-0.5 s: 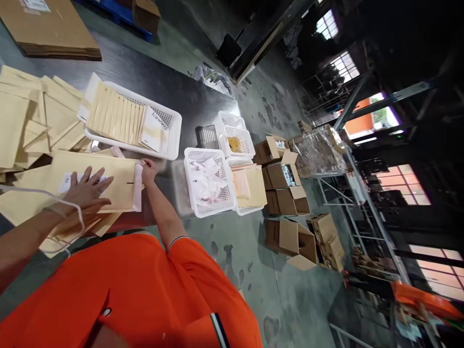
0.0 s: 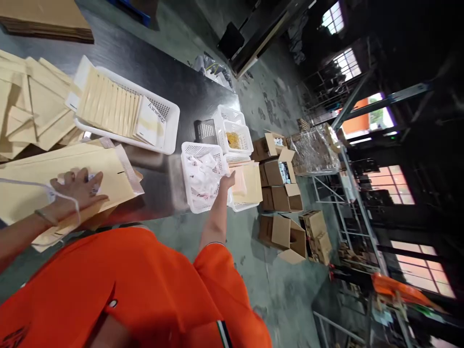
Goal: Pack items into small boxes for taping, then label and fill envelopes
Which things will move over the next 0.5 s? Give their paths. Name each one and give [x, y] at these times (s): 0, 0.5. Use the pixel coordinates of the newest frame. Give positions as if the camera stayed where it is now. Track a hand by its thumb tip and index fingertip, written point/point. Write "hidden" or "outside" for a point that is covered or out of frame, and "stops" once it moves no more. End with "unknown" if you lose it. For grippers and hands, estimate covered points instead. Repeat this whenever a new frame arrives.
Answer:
left hand: [108, 189]/[99, 174] [119, 187]/[114, 169]
right hand: [231, 163]/[227, 162] [133, 178]/[128, 175]

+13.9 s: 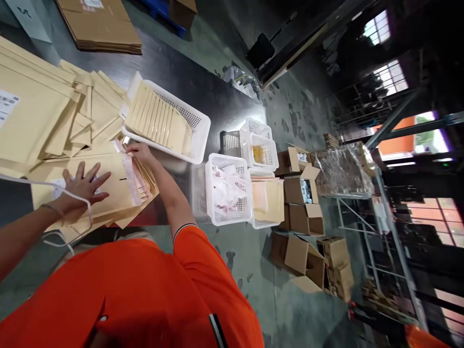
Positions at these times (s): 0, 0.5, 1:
white adhesive backing strip piece: [129, 171] [173, 176] hidden
left hand: [107, 188]/[107, 173] [115, 187]/[110, 171] [120, 186]/[123, 176]
right hand: [125, 153]/[128, 155] [162, 179]/[162, 178] [131, 186]/[127, 183]

